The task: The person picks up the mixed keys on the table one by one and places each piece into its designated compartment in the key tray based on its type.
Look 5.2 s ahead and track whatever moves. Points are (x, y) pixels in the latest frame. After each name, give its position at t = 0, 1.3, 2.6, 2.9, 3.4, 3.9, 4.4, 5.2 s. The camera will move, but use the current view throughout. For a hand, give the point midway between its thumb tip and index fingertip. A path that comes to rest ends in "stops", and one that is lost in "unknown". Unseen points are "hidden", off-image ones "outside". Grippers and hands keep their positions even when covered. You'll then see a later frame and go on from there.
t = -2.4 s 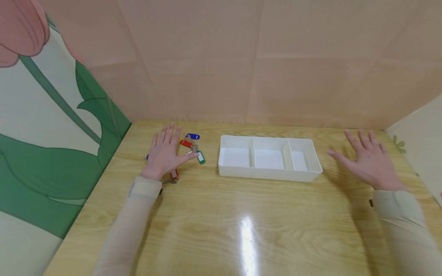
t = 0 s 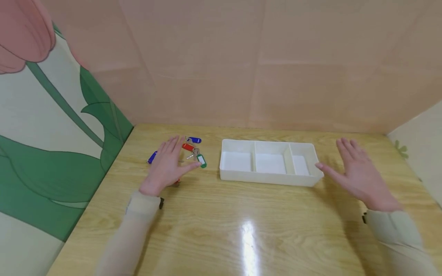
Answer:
left hand: (200, 150) (211, 149) (210, 163) (210, 165) (208, 168) (210, 167) (212, 162) (212, 155)
right hand: (340, 154) (316, 161) (316, 162) unknown

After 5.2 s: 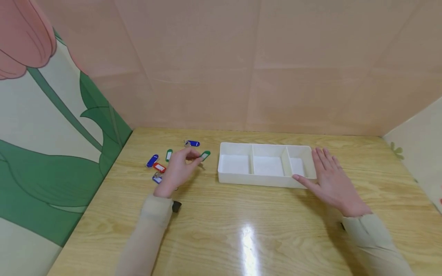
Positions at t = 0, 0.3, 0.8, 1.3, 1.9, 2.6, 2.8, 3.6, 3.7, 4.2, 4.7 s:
key with green tag: (204, 157) (202, 155) (202, 153) (204, 149) (209, 150) (220, 150) (224, 152) (243, 159) (246, 159) (255, 161) (265, 160)
left hand: (210, 158) (209, 156) (208, 153) (211, 150) (215, 150) (225, 152) (230, 154) (249, 161) (251, 161) (261, 163) (272, 162)

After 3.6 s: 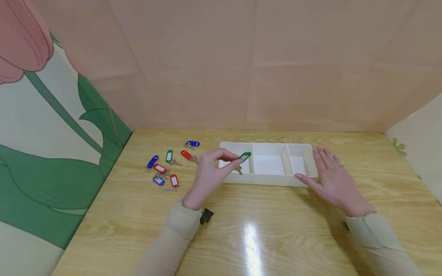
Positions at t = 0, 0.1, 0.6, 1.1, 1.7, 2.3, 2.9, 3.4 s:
key with green tag: (243, 159) (245, 159) (255, 161) (265, 159) (274, 157) (287, 146) (295, 135) (304, 132)
left hand: (249, 161) (251, 161) (261, 162) (272, 161) (280, 159) (293, 147) (302, 135) (311, 132)

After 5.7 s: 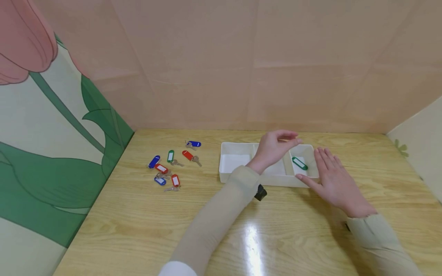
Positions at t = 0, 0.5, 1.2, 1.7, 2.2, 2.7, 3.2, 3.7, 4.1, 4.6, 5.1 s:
left hand: (309, 137) (310, 136) (306, 139) (302, 140) (291, 140) (280, 140) (273, 142) (267, 142) (263, 143) (253, 145) (242, 145)

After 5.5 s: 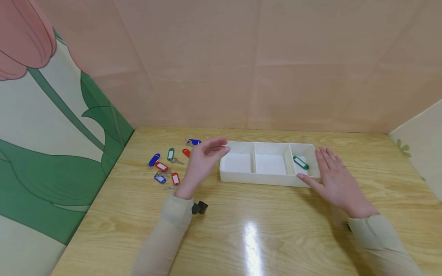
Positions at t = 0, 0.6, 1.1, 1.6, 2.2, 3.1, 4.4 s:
left hand: (236, 144) (226, 143) (210, 143) (200, 141) (188, 135) (180, 132) (180, 145)

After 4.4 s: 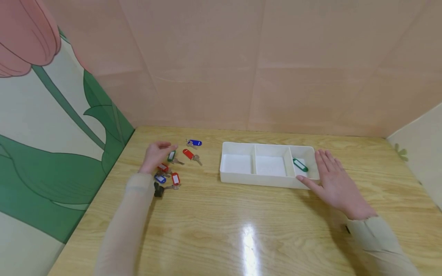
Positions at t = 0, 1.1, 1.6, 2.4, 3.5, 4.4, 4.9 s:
key with green tag: (173, 156) (176, 158) (178, 159) (179, 157) (180, 150) (182, 148) (183, 147)
left hand: (181, 145) (184, 155) (186, 156) (187, 151) (187, 145) stops

